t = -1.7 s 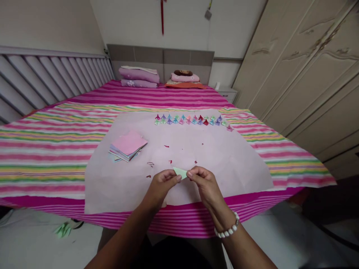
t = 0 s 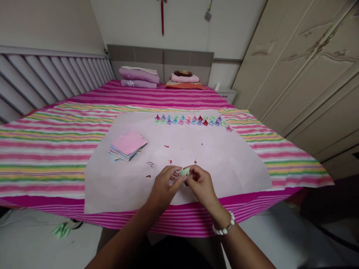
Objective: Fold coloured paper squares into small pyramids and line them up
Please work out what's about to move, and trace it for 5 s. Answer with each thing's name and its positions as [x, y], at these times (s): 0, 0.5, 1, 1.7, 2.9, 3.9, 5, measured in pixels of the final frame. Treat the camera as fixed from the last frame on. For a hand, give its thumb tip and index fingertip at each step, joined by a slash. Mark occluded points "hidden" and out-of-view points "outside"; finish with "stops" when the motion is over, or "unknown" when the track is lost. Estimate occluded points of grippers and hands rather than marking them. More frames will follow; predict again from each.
light green origami paper: [185, 172] [182, 173] [186, 173] [181, 173] [180, 178] [184, 175] [184, 180]
left hand: [183, 176]/[183, 170] [180, 175]/[182, 169] [180, 180]/[189, 173] [182, 174]/[179, 168] [180, 165]/[178, 180] [183, 178]/[181, 173] [183, 177]/[182, 175]
right hand: [185, 176]/[184, 176] [186, 175]/[179, 173] [187, 173]/[185, 169] [181, 180]/[183, 177] [178, 180]/[181, 189] [186, 178]/[187, 172] [186, 176]/[187, 175]

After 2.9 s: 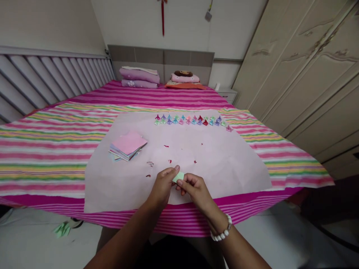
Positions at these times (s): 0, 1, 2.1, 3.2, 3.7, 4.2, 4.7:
left hand: [180, 165]/[178, 179] [183, 177]/[180, 172] [182, 176]/[181, 175] [186, 177]/[179, 166] [183, 173]/[182, 176] [183, 173]/[181, 176] [185, 179]/[189, 171]
right hand: [177, 180]/[180, 188] [185, 177]/[187, 172] [185, 176]/[186, 174] [185, 175]/[187, 165] [185, 174]/[187, 160] [187, 173]/[188, 158] [185, 176]/[191, 160]

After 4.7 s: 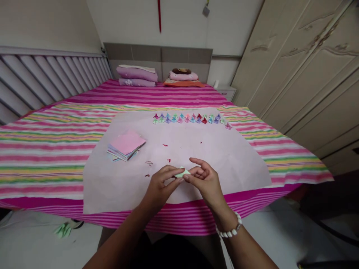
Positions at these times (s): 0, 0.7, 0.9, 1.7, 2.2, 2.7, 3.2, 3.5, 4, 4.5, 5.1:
light green origami paper: [183, 173] [181, 175] [181, 174] [179, 175] [181, 176] [181, 177] [184, 176] [182, 168] [178, 156] [177, 151] [177, 153]
left hand: [183, 178]/[188, 171] [182, 176]/[184, 172] [182, 176]/[185, 173] [181, 175]/[182, 177] [180, 174]/[179, 179] [178, 172]/[176, 180] [179, 176]/[183, 175] [178, 166]/[181, 167] [177, 154]/[179, 155] [175, 150]/[175, 152] [173, 153]/[175, 152]
right hand: [184, 176]/[190, 159] [185, 175]/[190, 169] [185, 175]/[190, 169] [184, 174]/[186, 178] [183, 173]/[184, 177] [184, 170]/[187, 180] [185, 168]/[188, 177] [185, 161]/[185, 169] [180, 154]/[179, 155] [180, 151]/[179, 152] [182, 152]/[181, 152]

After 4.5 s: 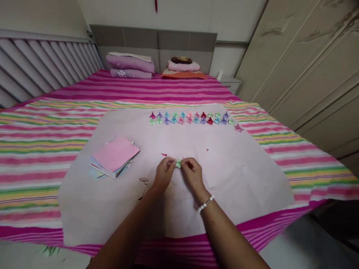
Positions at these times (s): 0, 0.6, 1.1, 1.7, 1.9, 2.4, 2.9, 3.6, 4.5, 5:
light green origami paper: [178, 163] [179, 164] [179, 164] [179, 164] [180, 163] [179, 162] [182, 163] [179, 161] [203, 139] [233, 125]
left hand: [176, 162]/[176, 163] [173, 164]/[176, 162] [174, 166]/[179, 163] [172, 165]/[177, 163] [174, 165]/[178, 162] [177, 164]/[180, 160] [177, 163]/[180, 162] [175, 162]/[177, 160] [166, 161]/[166, 155] [163, 165]/[167, 159]
right hand: [183, 163]/[181, 163] [185, 164]/[183, 163] [183, 164]/[182, 163] [183, 163]/[182, 161] [183, 163]/[182, 161] [184, 165]/[181, 163] [183, 164]/[180, 162] [184, 165]/[179, 166] [204, 149]/[200, 149] [235, 131]/[230, 129]

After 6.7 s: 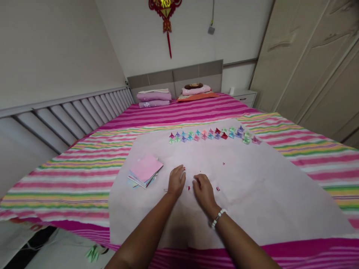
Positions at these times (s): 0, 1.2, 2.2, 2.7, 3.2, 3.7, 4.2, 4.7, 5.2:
pink paper square: [146, 167] [146, 167] [143, 164] [141, 162] [130, 158] [164, 167] [192, 180] [196, 178] [192, 184]
left hand: [182, 172]/[184, 167] [155, 162]/[143, 158] [150, 172]/[139, 165] [145, 167]/[140, 167] [127, 163]/[130, 167] [158, 170]/[158, 166] [192, 190]/[194, 192] [185, 183]/[183, 177] [181, 179]/[183, 178]
right hand: [195, 180]/[192, 178] [196, 180]/[192, 178] [196, 180]/[192, 178] [196, 180]/[192, 178] [196, 179]/[192, 179] [198, 177]/[197, 176] [195, 176]/[198, 178] [206, 179]/[207, 177] [203, 185]/[204, 182]

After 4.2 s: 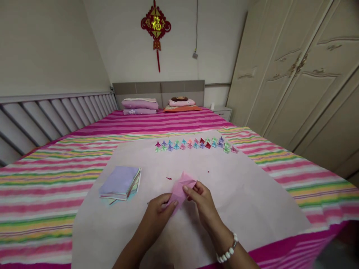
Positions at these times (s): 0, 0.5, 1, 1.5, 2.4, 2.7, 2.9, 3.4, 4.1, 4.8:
pink paper square: [181, 191] [184, 188] [181, 195] [181, 203] [181, 207] [185, 199] [188, 200] [194, 210] [198, 220] [198, 228]
left hand: [180, 202]/[182, 204] [174, 194]/[170, 188] [169, 191]/[171, 190] [181, 201]/[181, 191] [185, 210]/[188, 199] [191, 220]/[194, 208] [190, 215]/[193, 210] [190, 217]/[179, 211] [190, 216]/[190, 213] [190, 218]/[189, 216]
right hand: [184, 186]/[186, 189] [194, 188]/[195, 187] [192, 195]/[193, 192] [197, 204]/[197, 203] [200, 226]/[193, 221] [196, 220]/[195, 223] [194, 221]/[196, 220] [193, 218]/[193, 209] [191, 219]/[193, 213] [195, 205]/[202, 216]

